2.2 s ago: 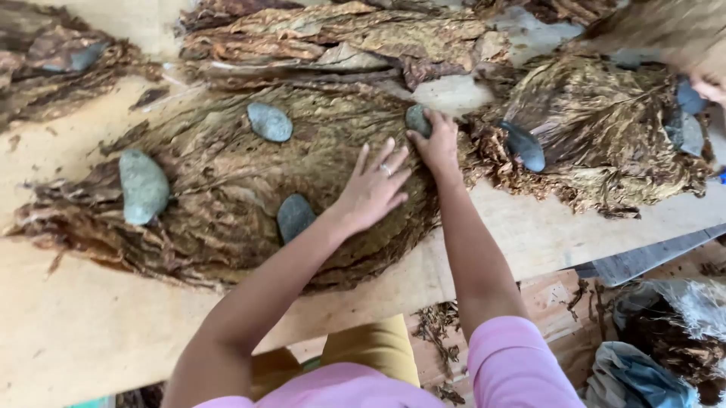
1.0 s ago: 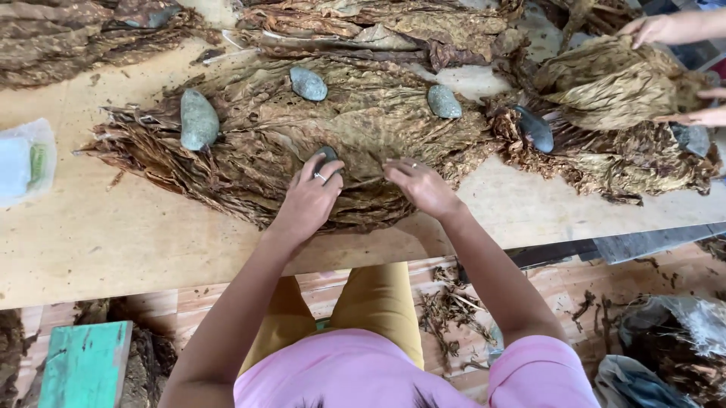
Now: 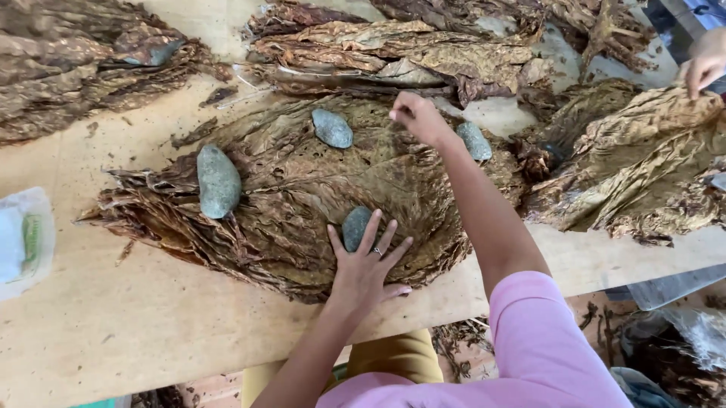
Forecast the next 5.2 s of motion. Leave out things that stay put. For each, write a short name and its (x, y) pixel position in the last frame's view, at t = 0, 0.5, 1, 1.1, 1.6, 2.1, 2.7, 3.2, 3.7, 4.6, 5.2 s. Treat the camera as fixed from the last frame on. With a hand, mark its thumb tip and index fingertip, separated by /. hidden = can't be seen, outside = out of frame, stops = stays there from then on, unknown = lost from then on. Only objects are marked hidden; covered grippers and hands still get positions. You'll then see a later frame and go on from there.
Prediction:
left hand: (409, 289)/(411, 241) (410, 290)/(411, 237) (368, 252)/(373, 230) (346, 259)/(337, 222) (330, 275)/(320, 243) (260, 247)/(239, 222) outside/(224, 395) (204, 378)/(226, 366) unknown
right hand: (393, 120)/(394, 117) (373, 125)/(383, 126) (326, 136)/(320, 128) (286, 166)/(275, 149) (282, 183)/(271, 152) (313, 309)/(306, 282) (378, 295)/(385, 264) (381, 300)/(396, 259) (378, 297)/(389, 258) (376, 293)/(386, 259) (377, 287)/(388, 259)

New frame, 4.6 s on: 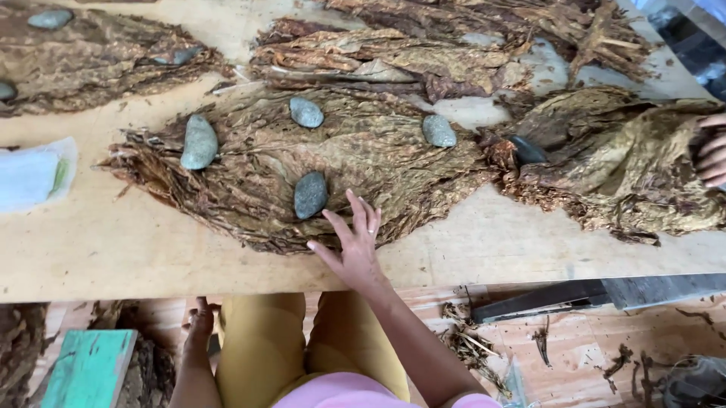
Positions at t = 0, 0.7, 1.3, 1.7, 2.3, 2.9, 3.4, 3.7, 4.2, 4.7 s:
long brown tobacco leaf: (357, 82) (357, 82) (364, 77) (383, 16) (356, 85) (326, 162) (331, 158) (328, 169) (329, 164) (337, 150)
right hand: (308, 240)/(322, 212) (314, 239)/(325, 213) (323, 234)/(329, 211) (323, 236)/(330, 215) (350, 229)/(355, 213) (323, 251)/(324, 235) (262, 262)/(258, 244) (254, 215)/(242, 216) (241, 223)/(235, 226) (244, 219)/(240, 221)

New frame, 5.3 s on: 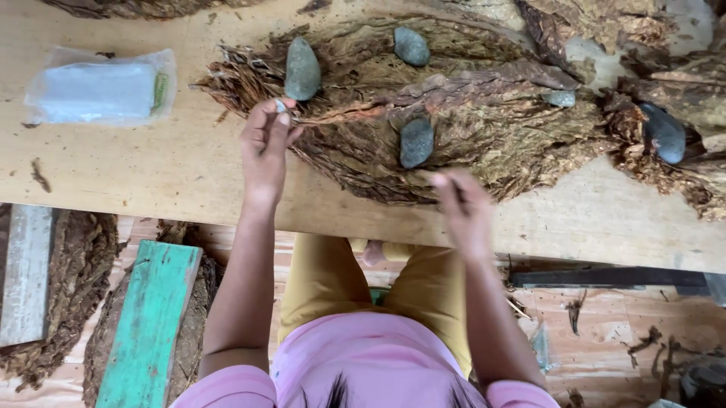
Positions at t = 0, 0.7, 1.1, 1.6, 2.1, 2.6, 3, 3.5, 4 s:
long brown tobacco leaf: (437, 91) (483, 83) (480, 87) (467, 85) (461, 89) (472, 86) (476, 84) (493, 88) (486, 86)
left hand: (285, 116)/(292, 101) (421, 170)/(415, 133) (432, 176)/(417, 147) (421, 189)/(418, 162) (410, 196)/(404, 170) (429, 194)/(429, 173) (476, 194)/(482, 176) (496, 202)/(515, 192) (497, 201)/(509, 196)
right hand: (436, 179)/(433, 182) (520, 234)/(532, 208) (454, 178)/(450, 175) (438, 182)/(431, 185) (428, 172)/(421, 182) (519, 169)/(515, 174) (590, 303)/(598, 293) (513, 206)/(513, 197) (530, 221)/(528, 221)

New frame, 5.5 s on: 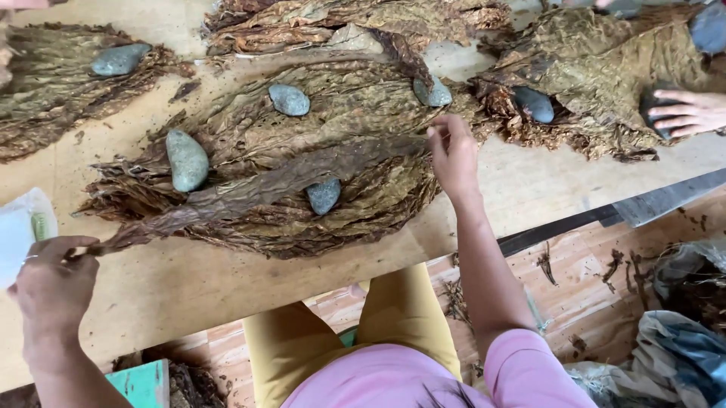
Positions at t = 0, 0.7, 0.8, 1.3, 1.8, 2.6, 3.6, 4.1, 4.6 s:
long brown tobacco leaf: (284, 181) (288, 185) (293, 188) (324, 206) (303, 221) (315, 223) (325, 224) (323, 227) (322, 230)
left hand: (86, 258)/(87, 238) (205, 216)/(201, 212) (212, 224)/(213, 223) (344, 223)/(339, 202) (388, 204)/(372, 185) (396, 175)/(394, 181) (439, 173)/(426, 172) (414, 157)/(418, 161) (420, 167)/(430, 151)
right hand: (431, 132)/(430, 124) (375, 141)/(377, 138) (388, 142)/(389, 141) (406, 187)/(413, 179) (402, 200)/(425, 188) (418, 189)/(422, 190) (449, 193)/(439, 174) (467, 183)/(471, 181) (493, 189)/(491, 180)

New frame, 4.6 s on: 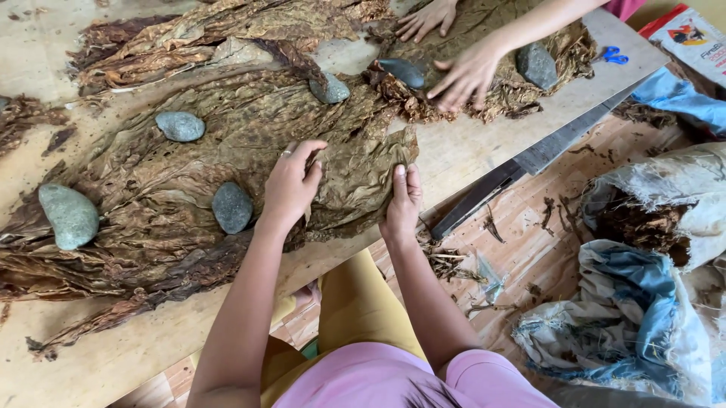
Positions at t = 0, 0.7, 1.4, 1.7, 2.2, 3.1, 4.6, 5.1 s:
long brown tobacco leaf: (240, 249) (255, 248) (257, 263) (256, 267) (260, 266) (242, 130) (235, 158) (263, 159)
left hand: (321, 163)/(327, 146) (390, 134)/(390, 137) (341, 226)/(325, 208) (342, 229)/(337, 215) (351, 229)/(348, 215) (211, 97)/(216, 90) (194, 102)/(194, 89) (244, 147)/(248, 131)
right hand: (402, 168)/(399, 160) (416, 175)/(410, 169) (418, 143)/(411, 141) (401, 141)/(392, 139) (390, 142)/(382, 141) (375, 75)/(371, 66) (303, 196)/(300, 190) (287, 157)/(295, 162)

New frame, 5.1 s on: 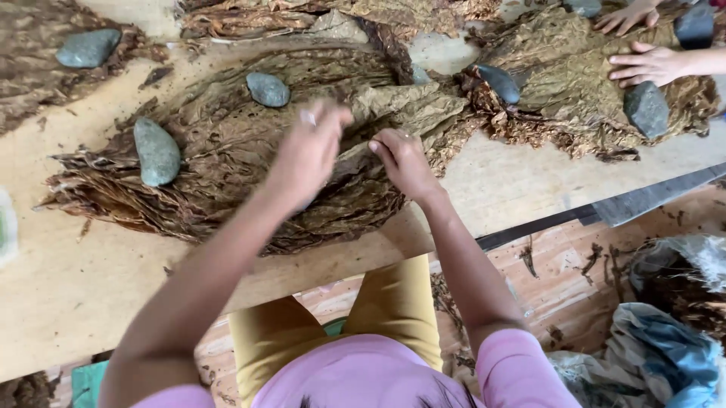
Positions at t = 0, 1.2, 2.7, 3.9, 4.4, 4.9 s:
long brown tobacco leaf: (346, 142) (336, 141) (302, 129) (308, 158) (309, 162) (307, 133)
left hand: (336, 127)/(345, 113) (270, 161)/(291, 137) (238, 87)/(258, 77) (227, 214)/(220, 209) (231, 237)/(203, 207) (233, 203)/(163, 156)
right hand: (371, 145)/(376, 153) (354, 172)/(355, 166) (252, 192)/(244, 145) (203, 184)/(206, 176) (197, 156)/(209, 153) (151, 127)/(188, 126)

